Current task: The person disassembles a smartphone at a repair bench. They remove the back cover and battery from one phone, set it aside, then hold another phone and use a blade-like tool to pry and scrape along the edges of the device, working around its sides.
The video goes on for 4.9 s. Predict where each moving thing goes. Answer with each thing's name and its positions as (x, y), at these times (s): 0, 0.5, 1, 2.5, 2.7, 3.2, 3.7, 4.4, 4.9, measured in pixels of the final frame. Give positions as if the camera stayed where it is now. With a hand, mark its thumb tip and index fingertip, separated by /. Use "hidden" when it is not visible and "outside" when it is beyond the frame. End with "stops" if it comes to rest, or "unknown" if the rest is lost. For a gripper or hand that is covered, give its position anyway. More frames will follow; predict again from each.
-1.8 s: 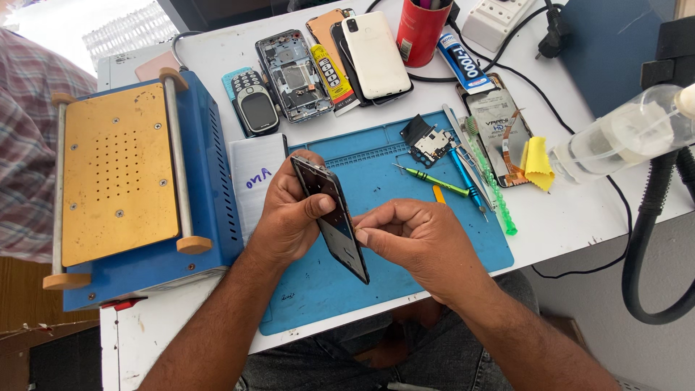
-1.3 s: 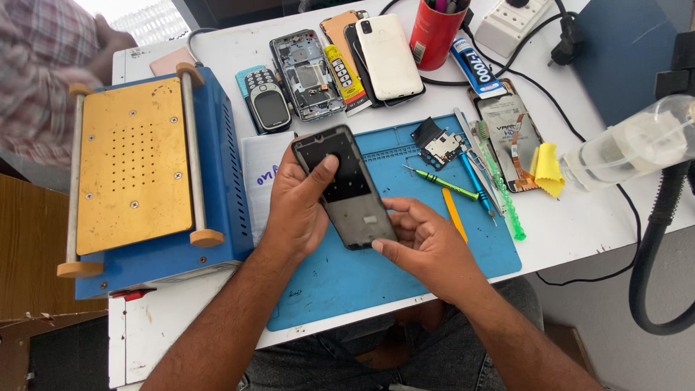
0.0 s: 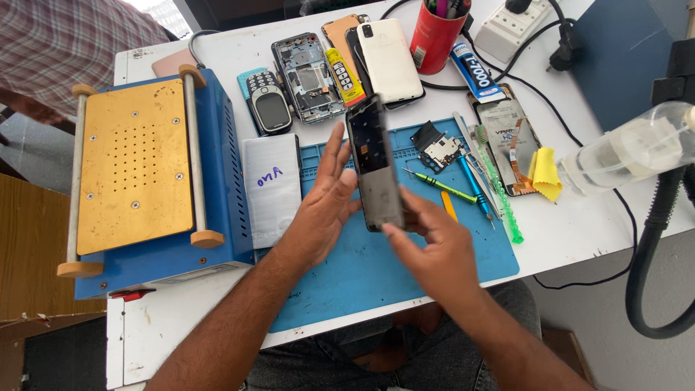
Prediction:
opened smartphone with exposed battery: (375, 165) (365, 197) (371, 206) (352, 186) (349, 181) (358, 189) (359, 189) (359, 190) (353, 191)
left hand: (345, 167)/(336, 125) (368, 206)/(383, 160) (374, 215)/(388, 186) (352, 192)/(360, 154) (348, 183)/(354, 150) (358, 197)/(367, 157) (359, 194)/(369, 160) (358, 197)/(365, 161) (354, 196)/(364, 164)
right hand: (387, 232)/(400, 187) (394, 214)/(398, 198) (402, 195)/(406, 181) (380, 145)/(370, 113) (370, 144)/(362, 110) (381, 151)/(373, 121) (379, 153)/(372, 111) (375, 158)/(369, 121) (377, 157)/(366, 120)

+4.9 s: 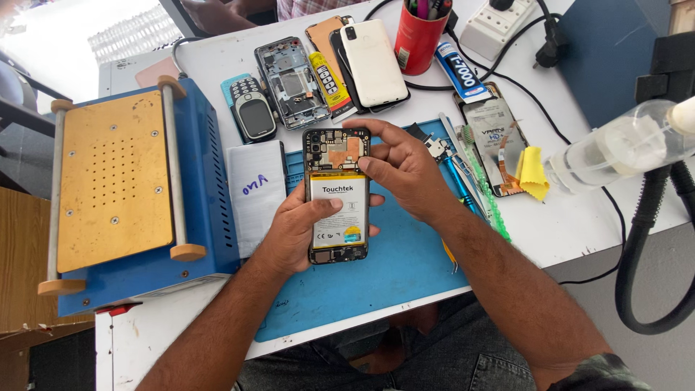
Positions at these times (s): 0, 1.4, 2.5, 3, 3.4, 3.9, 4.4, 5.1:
opened smartphone with exposed battery: (338, 197) (338, 198) (314, 182) (303, 180) (307, 179) (306, 180) (330, 189) (334, 196)
black motherboard cover plate: (433, 144) (433, 144) (433, 144) (433, 144) (433, 144) (421, 149) (455, 118) (415, 115)
left hand: (338, 201)/(349, 168) (340, 203)/(351, 171) (309, 179)/(320, 142) (269, 157)/(306, 133) (264, 154)/(314, 133) (269, 153)/(311, 136) (327, 175)/(344, 153) (289, 167)/(353, 156)
right hand: (360, 162)/(349, 125) (361, 169)/(352, 129) (417, 116)/(426, 117) unknown

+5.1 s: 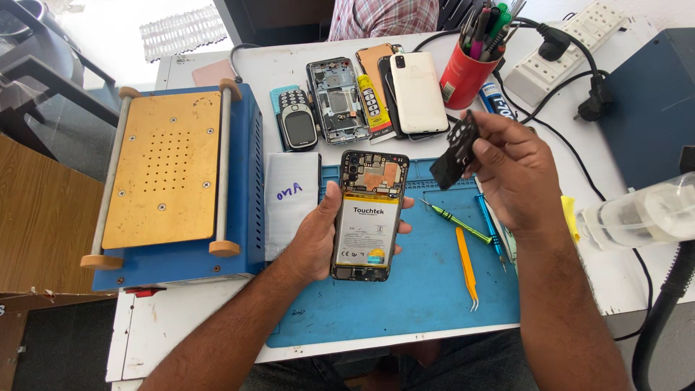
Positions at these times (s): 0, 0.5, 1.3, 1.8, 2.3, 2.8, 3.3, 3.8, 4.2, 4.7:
opened smartphone with exposed battery: (369, 216) (376, 229) (380, 232) (370, 221) (421, 216) (557, 201) (535, 190) (531, 201) stops
black motherboard cover plate: (457, 150) (389, 197) (390, 200) (373, 185) (410, 174) (544, 167) (523, 161) (518, 170) stops
white sleeve with purple handwriting: (292, 202) (292, 202) (292, 202) (292, 202) (292, 202) (292, 202) (292, 202) (292, 202) (310, 185) (312, 182)
left hand: (329, 181)/(387, 179) (347, 187)/(399, 203) (360, 196)/(384, 200) (347, 182)/(369, 179) (354, 188)/(376, 170) (381, 207)/(390, 192) (385, 214)/(395, 201) (345, 204)/(366, 182) (297, 188)/(313, 152) (299, 181)/(314, 148)
right hand: (480, 145)/(473, 119) (406, 195)/(405, 178) (401, 192)/(400, 180) (398, 197)/(395, 156) (430, 196)/(422, 160) (569, 177)/(552, 153) (548, 179)/(541, 149) (413, 202)/(407, 182) (308, 209)/(320, 175) (305, 203)/(323, 164)

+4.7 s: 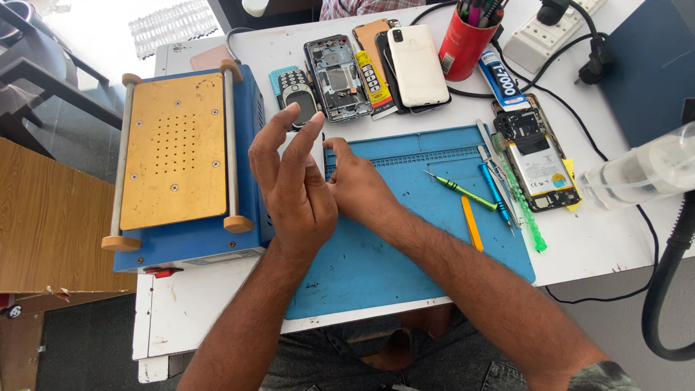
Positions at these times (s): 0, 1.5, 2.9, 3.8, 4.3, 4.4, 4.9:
white sleeve with purple handwriting: (317, 161) (521, 157) stops
dark gray Vivo smartphone: hidden (299, 167) (369, 143) (378, 167) (366, 157) (365, 158) (335, 162)
left hand: (305, 157)/(319, 122) (320, 187)/(297, 148) (346, 142)/(351, 112) (377, 202)/(367, 131) (327, 159)/(350, 133) (323, 161)/(349, 134) (280, 150)/(351, 132)
right hand: (311, 183)/(326, 144) (547, 157)/(556, 125) (394, 140)/(387, 105) (390, 173)/(387, 130) (390, 230)/(373, 178) (394, 239)/(372, 183) (527, 93)/(502, 93)

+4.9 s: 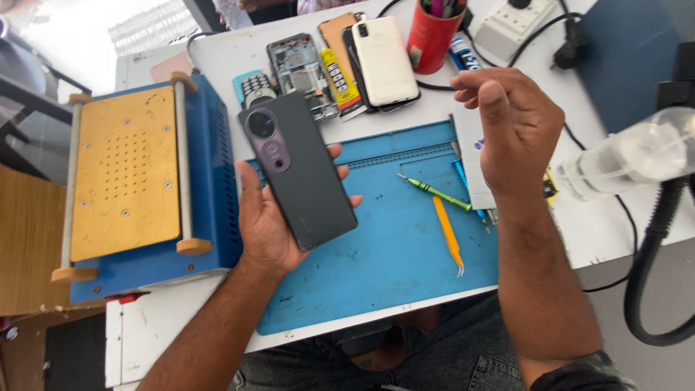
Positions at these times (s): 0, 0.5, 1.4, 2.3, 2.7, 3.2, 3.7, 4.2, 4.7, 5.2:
white sleeve with purple handwriting: (472, 157) (475, 167) (509, 129) (525, 152) stops
dark gray Vivo smartphone: (299, 171) (318, 186) (315, 183) (314, 181) (313, 183) (312, 181) (305, 179) (304, 178) (308, 181) (309, 181)
green precision screwdriver: hidden hidden hidden (438, 191) (431, 183) (463, 214) (456, 225) (460, 218) (462, 207) (458, 200)
orange tweezers: (448, 235) (448, 235) (448, 235) (448, 235) (448, 235) (448, 235) (448, 232) (450, 221) (451, 207) (454, 207)
left hand: (237, 164)/(314, 138) (261, 161)/(329, 154) (263, 158)/(326, 148) (263, 156)/(326, 148) (261, 157)/(326, 148) (260, 159)/(325, 149) (258, 159)/(318, 145) (255, 160)/(316, 144) (259, 161)/(321, 146) (260, 161)/(321, 147)
right hand: (486, 89)/(464, 88) (436, 133)/(454, 99) (490, 150)/(512, 111) (474, 172)/(483, 139) (446, 200)/(441, 182) (468, 227)/(470, 206) (448, 251)/(470, 221) (455, 237)/(471, 206) (460, 222)/(469, 204) (457, 224)/(467, 206)

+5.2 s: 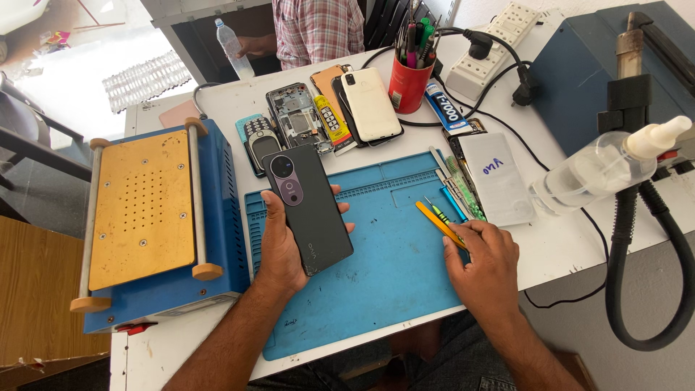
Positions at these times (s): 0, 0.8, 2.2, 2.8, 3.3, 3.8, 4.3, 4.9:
white sleeve with purple handwriting: (496, 179) (496, 179) (496, 179) (496, 179) (495, 168) (503, 165) (495, 175) (486, 163)
dark gray Vivo smartphone: (308, 210) (333, 223) (312, 217) (312, 215) (312, 215) (311, 216) (295, 210) (351, 241)
left hand: (266, 193)/(318, 179) (287, 199)/(346, 194) (256, 196)/(322, 188) (262, 193)/(323, 187) (262, 194)/(321, 185) (259, 195)/(321, 187) (242, 197)/(302, 179) (306, 207)/(370, 210)
right hand: (445, 244)/(453, 227) (446, 247)/(450, 230) (443, 249)/(446, 230) (476, 211)/(486, 184) (484, 201)/(497, 178) (512, 184)/(513, 168) (485, 214)/(487, 195) (456, 152)/(453, 130)

